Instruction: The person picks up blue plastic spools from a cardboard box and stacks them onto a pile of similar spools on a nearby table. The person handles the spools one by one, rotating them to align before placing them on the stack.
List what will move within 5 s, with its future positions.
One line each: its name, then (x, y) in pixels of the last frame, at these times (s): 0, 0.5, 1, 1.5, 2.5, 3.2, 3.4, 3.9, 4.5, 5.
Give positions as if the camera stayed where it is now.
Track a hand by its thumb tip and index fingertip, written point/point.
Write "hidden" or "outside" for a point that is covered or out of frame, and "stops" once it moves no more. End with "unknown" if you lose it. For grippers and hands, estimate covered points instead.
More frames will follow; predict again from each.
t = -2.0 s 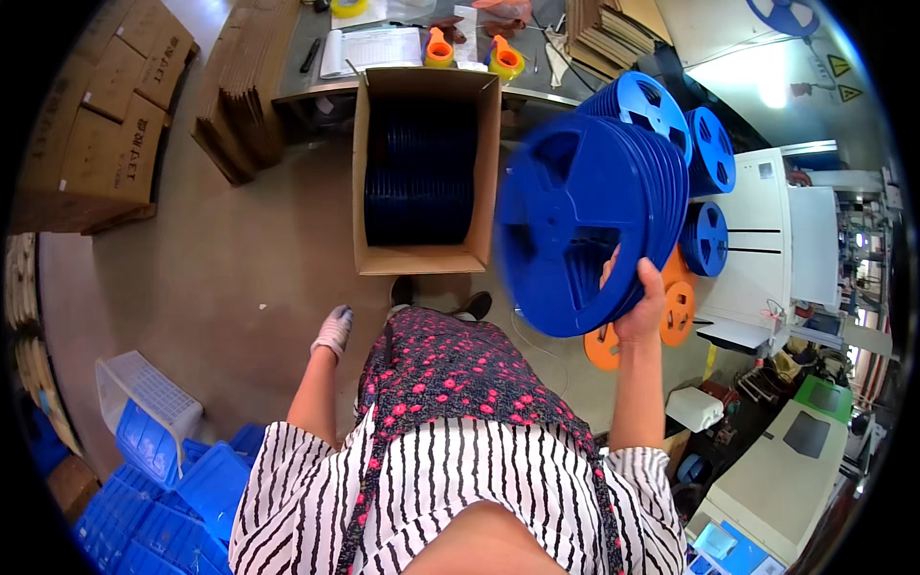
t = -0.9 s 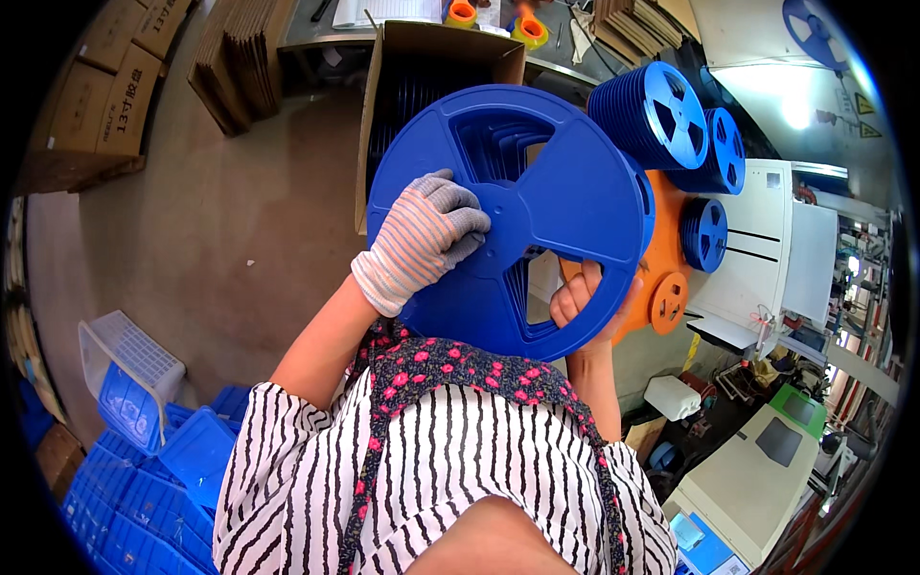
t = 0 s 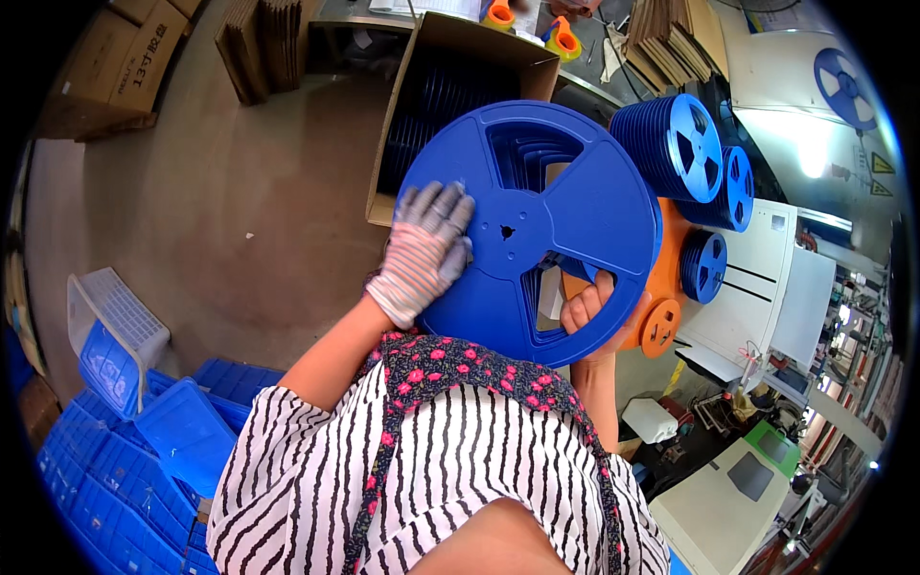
stack of blue plastic spools: (515, 233) (518, 236) (524, 237) (551, 240) (514, 254) (512, 272) (513, 269) (551, 237) (559, 237) (569, 255)
blue plastic spool: (507, 231) (515, 226) (521, 228) (546, 205) (388, 164) (378, 116) (385, 117) hidden hidden hidden
blue plastic spool: hidden hidden hidden hidden (500, 253) (494, 270) (496, 265) (553, 233) (564, 223) (517, 200)
left hand: (461, 242)/(471, 202) (522, 244)/(536, 192) (388, 192)/(377, 172) (434, 258)/(460, 241) (359, 226)/(357, 207) (362, 151)/(357, 133) (373, 152)/(368, 134) (392, 203)/(408, 171) (434, 218)/(468, 212) (422, 233)/(428, 224)
right hand: (652, 294)/(610, 301) (644, 289)/(604, 300) (651, 293)/(616, 300) (678, 263)/(644, 270) (541, 257)/(521, 260) (532, 303)/(511, 304) (541, 303)/(515, 304) (650, 328)/(620, 321) (662, 314)/(634, 310) (654, 262)/(617, 253)

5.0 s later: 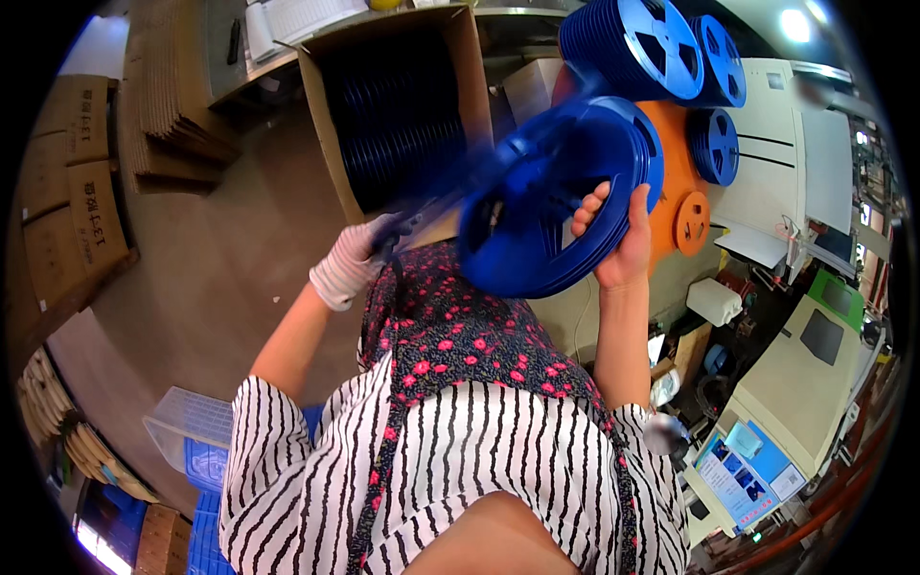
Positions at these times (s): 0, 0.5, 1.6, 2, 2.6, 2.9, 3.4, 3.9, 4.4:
stack of blue plastic spools: (553, 208) (544, 213) (522, 217) (557, 204) (539, 200) (552, 204) (530, 213) (525, 225) (521, 235)
blue plastic spool: (482, 170) (404, 149) (323, 137) hidden hidden hidden hidden hidden hidden
blue plastic spool: (546, 204) (533, 210) (504, 217) (552, 197) (538, 190) (519, 191) (387, 142) (347, 167) (325, 139)
blue plastic spool: hidden hidden hidden hidden hidden hidden (516, 212) (511, 225) (508, 234)
left hand: (403, 243)/(405, 232) (370, 263)/(357, 239) (335, 179)/(320, 160) (388, 212)/(383, 171) (420, 230)/(436, 219) (415, 241)/(421, 229) (376, 259)/(365, 252) (362, 237)/(354, 229) (336, 184)/(328, 174)
right hand: (647, 185)/(602, 189) (603, 211)/(563, 218) (559, 253)/(530, 261) (679, 271)/(638, 267) (675, 250)/(641, 250) (677, 236)/(620, 221) (571, 222)/(537, 235) (559, 239)/(538, 248) (556, 260)/(532, 266)

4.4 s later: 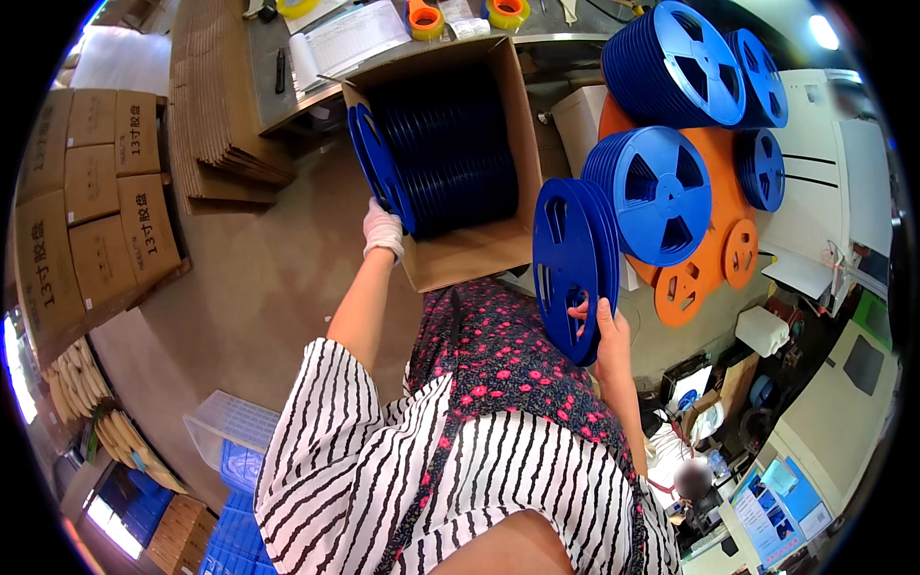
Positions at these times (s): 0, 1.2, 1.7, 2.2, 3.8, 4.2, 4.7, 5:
stack of blue plastic spools: (572, 270) (582, 222) (572, 222) (603, 242) (685, 352) (552, 318) (542, 330) (530, 309)
blue plastic spool: (559, 270) (578, 217) (573, 217) (531, 222) (696, 254) stops
left hand: (392, 212)/(385, 202) (447, 253)/(470, 241) (439, 254)/(462, 242) (452, 240)/(443, 214) (499, 252)/(497, 226) (361, 260)/(355, 253) (370, 142)/(357, 144) (356, 132)/(349, 130)
right hand: (604, 297)/(582, 301) (698, 275)/(663, 284) (692, 267)/(658, 278) (681, 283)/(627, 281) (692, 418)/(673, 390) (570, 352)/(578, 354) (549, 367)/(550, 379) (527, 351)/(534, 366)

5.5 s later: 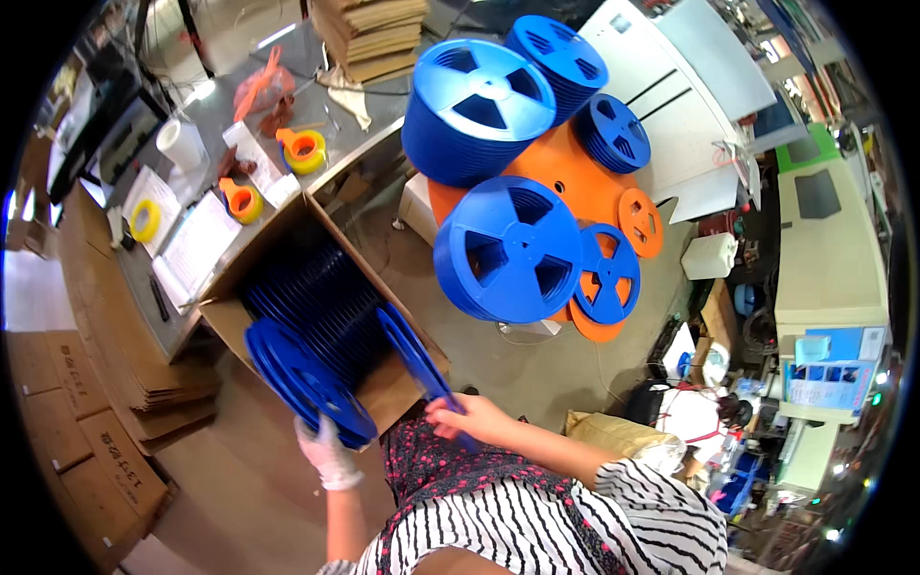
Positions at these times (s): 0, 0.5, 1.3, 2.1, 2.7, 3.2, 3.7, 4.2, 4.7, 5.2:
stack of blue plastic spools: (423, 367) (518, 419) (376, 450) (394, 452) (384, 456) (414, 461) (390, 402) (446, 301) (468, 340) (486, 354)
blue plastic spool: (484, 89) (484, 89) (484, 89) (530, 74) (531, 76) (540, 248) stops
left hand: (327, 408)/(319, 402) (505, 457)/(484, 438) (366, 478)/(355, 476) (376, 478)/(393, 483) (374, 487)/(381, 492) (395, 511)/(403, 500) (413, 415)/(392, 412) (448, 405)/(444, 391) (353, 459)/(338, 445) (371, 451)/(351, 435)
right hand: (436, 415)/(431, 411) (492, 433)/(477, 439) (486, 174)/(491, 155) (629, 95)/(610, 91) (616, 106)/(598, 100) (474, 144)/(474, 127) (467, 330)/(451, 336) (511, 290)/(499, 287) (600, 316)/(590, 321) (604, 342)/(594, 341)

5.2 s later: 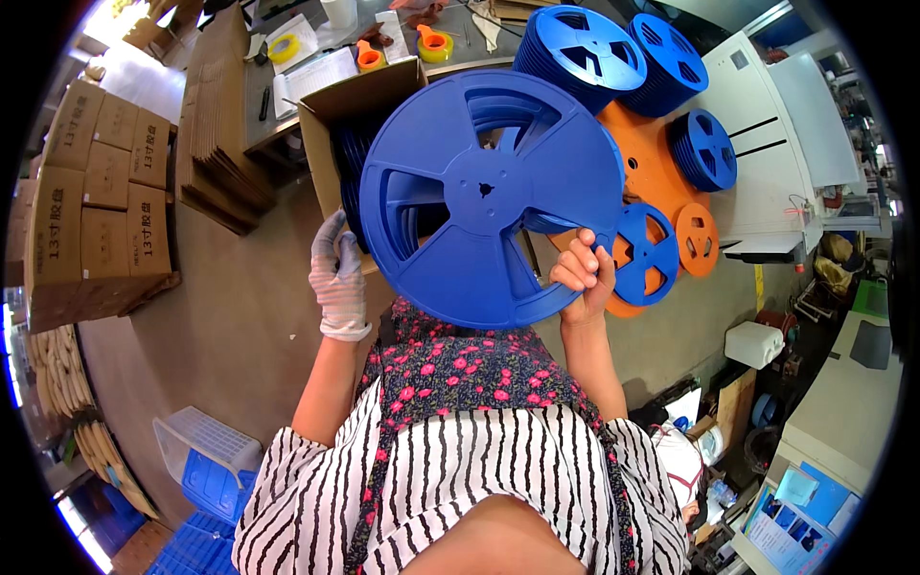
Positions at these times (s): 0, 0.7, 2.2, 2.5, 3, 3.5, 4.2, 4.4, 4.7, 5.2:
stack of blue plastic spools: (487, 196) (494, 185) (373, 165) (341, 199) (259, 207) (281, 218) (289, 222) (293, 229) (309, 234) (330, 228)
blue plastic spool: hidden hidden (392, 144) (526, 153) (614, 162) (586, 150) (609, 186) (628, 208) (620, 240) (598, 262)
left hand: (347, 233)/(341, 214) (338, 229)/(349, 174) (419, 209)/(434, 193) (327, 237)/(393, 199) (252, 253)/(283, 192) (279, 255)/(305, 205) (286, 260)/(317, 211) (287, 262)/(324, 218) (299, 261)/(339, 228) (315, 250)/(361, 232)
right hand: (602, 248)/(592, 239) (604, 249)/(555, 216) (404, 292)/(409, 218) (658, 226)/(620, 193) (727, 263)/(699, 223) (711, 242)/(678, 201) (728, 261)/(696, 228) (729, 271)/(704, 243) (714, 284)/(689, 259) (705, 304)/(676, 279)

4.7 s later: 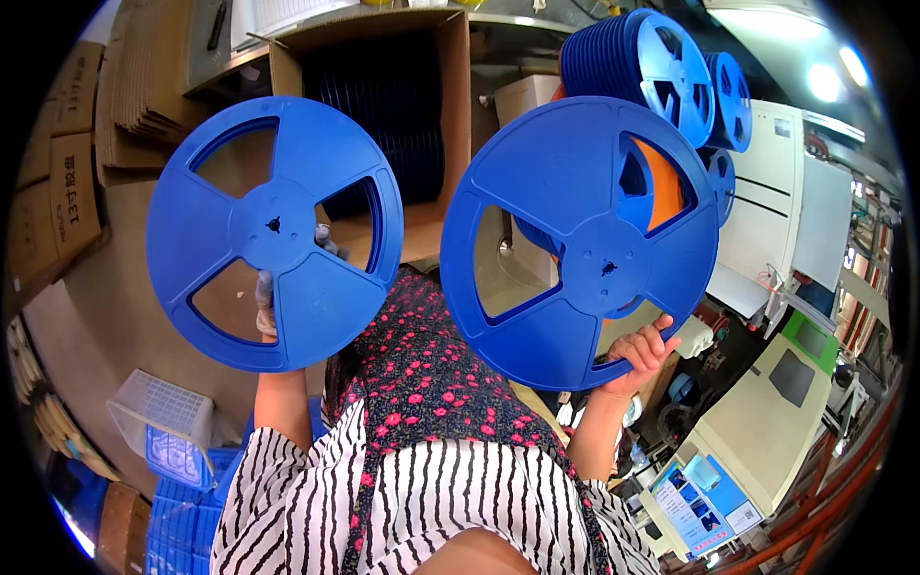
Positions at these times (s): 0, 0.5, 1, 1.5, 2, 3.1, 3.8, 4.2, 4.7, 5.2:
stack of blue plastic spools: (273, 229) (298, 219) (312, 211) (309, 209) (318, 204) (323, 202) (318, 199) (358, 187) (403, 181) (383, 181)
blue plastic spool: (607, 267) (580, 282) (575, 289) (563, 268) (566, 244) (562, 204) (565, 199) (486, 140) (411, 174) (387, 166)
left hand: (265, 272)/(308, 215) (283, 256)/(333, 219) (299, 247)/(346, 214) (298, 246)/(344, 212) (314, 239)/(355, 212) (324, 233)/(360, 210) (357, 246)/(376, 210) (411, 231)/(428, 200) (418, 237)/(459, 203) (372, 229)/(435, 193)
right hand: (679, 338)/(667, 315) (666, 353)/(650, 328) (667, 363)/(649, 335) (672, 350)/(646, 319) (672, 338)/(650, 303) (678, 308)/(647, 264) (688, 315)/(657, 271) (491, 308)/(493, 224) (309, 355)/(303, 288) (520, 292)/(545, 237)

